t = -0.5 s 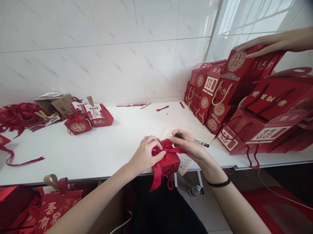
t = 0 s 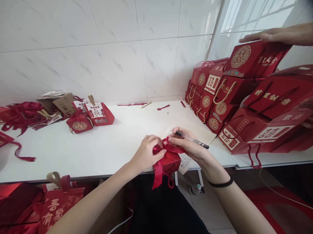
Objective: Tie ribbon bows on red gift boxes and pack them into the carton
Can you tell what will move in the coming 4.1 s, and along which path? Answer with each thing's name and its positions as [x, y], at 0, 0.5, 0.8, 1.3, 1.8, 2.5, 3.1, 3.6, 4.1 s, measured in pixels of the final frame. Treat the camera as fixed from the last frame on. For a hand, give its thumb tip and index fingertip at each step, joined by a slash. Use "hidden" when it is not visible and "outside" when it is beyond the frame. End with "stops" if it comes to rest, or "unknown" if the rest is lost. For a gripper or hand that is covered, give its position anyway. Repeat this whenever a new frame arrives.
black and clear pen: [193, 140] [197, 155] [205, 167] [215, 182] [190, 149] [193, 152] [193, 153] [195, 154] [196, 155]
left hand: [164, 150]/[163, 150] [165, 150]/[163, 152] [165, 150]/[163, 152] [165, 150]/[163, 152] [154, 143]/[151, 148] [155, 147]/[154, 157] [158, 147]/[154, 160] [154, 147]/[152, 153] [152, 150]/[148, 160]
right hand: [169, 139]/[174, 134] [178, 141]/[183, 143] [177, 151]/[186, 154] [186, 162]/[193, 164] [167, 140]/[172, 139] [170, 143]/[176, 144] [171, 143]/[176, 145] [174, 142]/[177, 143] [175, 143]/[177, 144]

